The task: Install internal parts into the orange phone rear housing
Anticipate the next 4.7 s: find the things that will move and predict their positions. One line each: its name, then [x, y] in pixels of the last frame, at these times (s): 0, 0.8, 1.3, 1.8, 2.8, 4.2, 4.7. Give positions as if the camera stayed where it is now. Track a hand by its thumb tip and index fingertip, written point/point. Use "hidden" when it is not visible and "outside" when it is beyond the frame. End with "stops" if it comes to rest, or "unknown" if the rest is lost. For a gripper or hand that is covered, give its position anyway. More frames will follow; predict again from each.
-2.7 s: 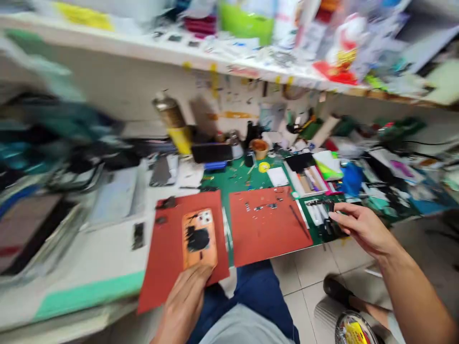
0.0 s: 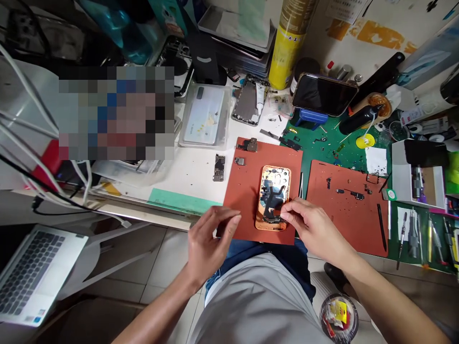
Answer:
black flex cable assembly: [271, 214] [268, 219] [268, 221] [267, 222] [265, 222] stops
left hand: [238, 219]/[243, 217] [251, 236]/[261, 233] [252, 236]/[262, 231] [252, 235]/[262, 230] [252, 238]/[265, 230] [251, 236]/[264, 230] [265, 237]/[276, 231]

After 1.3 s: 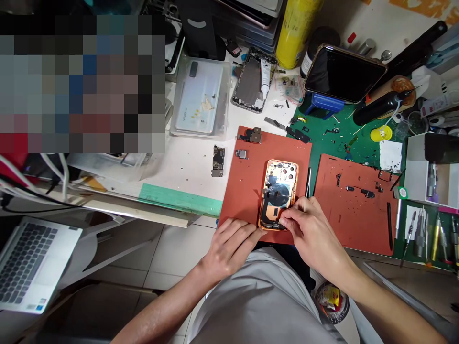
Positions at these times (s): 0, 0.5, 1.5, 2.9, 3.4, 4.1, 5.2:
left hand: [255, 235]/[265, 231] [255, 235]/[265, 231] [256, 239]/[269, 231] [254, 236]/[267, 230] [269, 238]/[281, 231] [269, 243]/[282, 233] [270, 244]/[280, 234]

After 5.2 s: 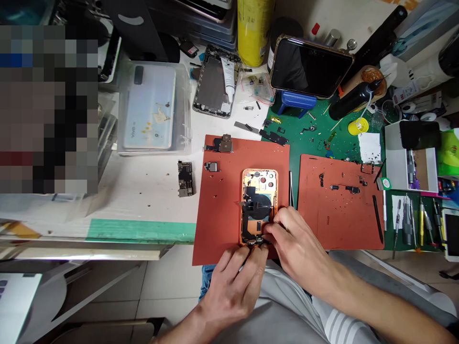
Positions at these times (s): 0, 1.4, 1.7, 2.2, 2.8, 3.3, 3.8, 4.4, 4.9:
left hand: [254, 267]/[266, 251] [253, 263]/[266, 248] [249, 254]/[262, 243] [247, 254]/[262, 243] [248, 254]/[262, 242] [242, 244]/[245, 234] [246, 243]/[248, 234] stops
right hand: [275, 232]/[265, 239] [285, 243]/[263, 242] [286, 241]/[263, 237] [279, 233]/[276, 239] [278, 234]/[274, 239] [267, 221]/[265, 210] [252, 209]/[253, 216] [255, 211]/[256, 221] [252, 208]/[251, 214]

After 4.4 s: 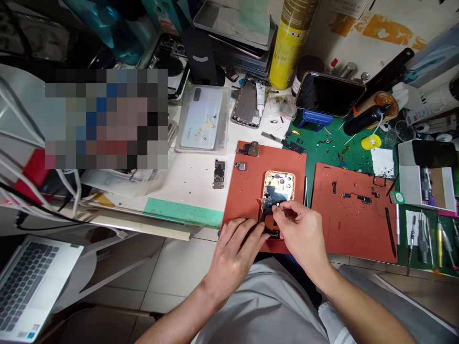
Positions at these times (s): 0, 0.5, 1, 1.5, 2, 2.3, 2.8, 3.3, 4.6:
orange phone rear housing: [278, 202] [278, 202] [278, 202] [277, 205] [277, 208] [287, 206] [291, 208] [294, 209] [271, 264]
black flex cable assembly: [268, 223] [267, 222] [273, 231] [273, 233] [271, 235] [273, 234] [270, 233] [269, 231] [272, 226]
left hand: [262, 234]/[265, 226] [262, 234]/[266, 226] [261, 236]/[267, 225] [264, 240]/[269, 227] [255, 243]/[256, 223] [269, 252]/[260, 216] [276, 235]/[271, 221] [273, 232]/[263, 214] [269, 220]/[277, 217]
right hand: [274, 205]/[273, 216] [271, 203]/[269, 209] [292, 212]/[288, 213] [291, 219]/[291, 218] [290, 221]/[285, 226] [294, 231]/[289, 227] [294, 234]/[290, 227] [293, 234]/[290, 233] [287, 229]/[272, 219]

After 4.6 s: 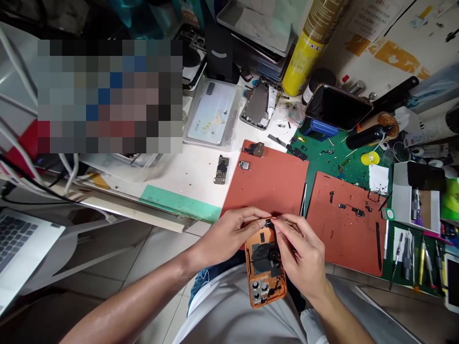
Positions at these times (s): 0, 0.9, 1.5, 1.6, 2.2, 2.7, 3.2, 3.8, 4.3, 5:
right hand: [283, 232]/[270, 221] [281, 235]/[268, 221] [280, 227]/[270, 220] [279, 225]/[268, 221] [284, 226]/[269, 220] [282, 226]/[273, 222] [280, 224]/[273, 221] [279, 224]/[273, 225] [277, 222]/[273, 226] [277, 221]/[272, 224]

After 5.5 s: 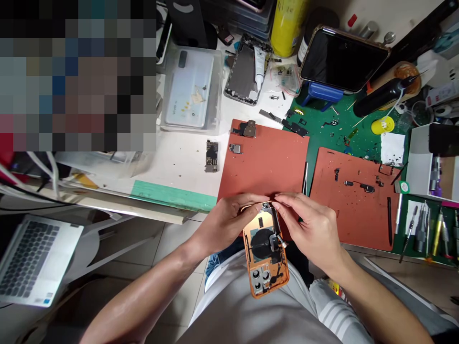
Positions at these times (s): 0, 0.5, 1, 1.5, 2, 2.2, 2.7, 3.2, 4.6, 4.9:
orange phone rear housing: [265, 248] [264, 247] [262, 251] [258, 249] [265, 247] [278, 229] [286, 213] [282, 205] hidden hidden
black flex cable assembly: [270, 210] [272, 214] [272, 219] [271, 216] [268, 205] [264, 192] [259, 235] [267, 174] hidden hidden
left hand: [267, 206]/[273, 204] [266, 208]/[270, 206] [265, 208]/[268, 208] [264, 209]/[267, 208] [261, 201]/[262, 200] [254, 193]/[253, 191] [244, 243]/[237, 209] [252, 208]/[243, 182] unknown
right hand: [280, 204]/[271, 202] [285, 208]/[270, 205] [284, 210]/[269, 205] [282, 211]/[269, 206] [306, 221]/[297, 211] [304, 247]/[294, 230] [328, 197]/[312, 191] [298, 244]/[291, 232] [426, 226]/[442, 228] [422, 224]/[436, 225]

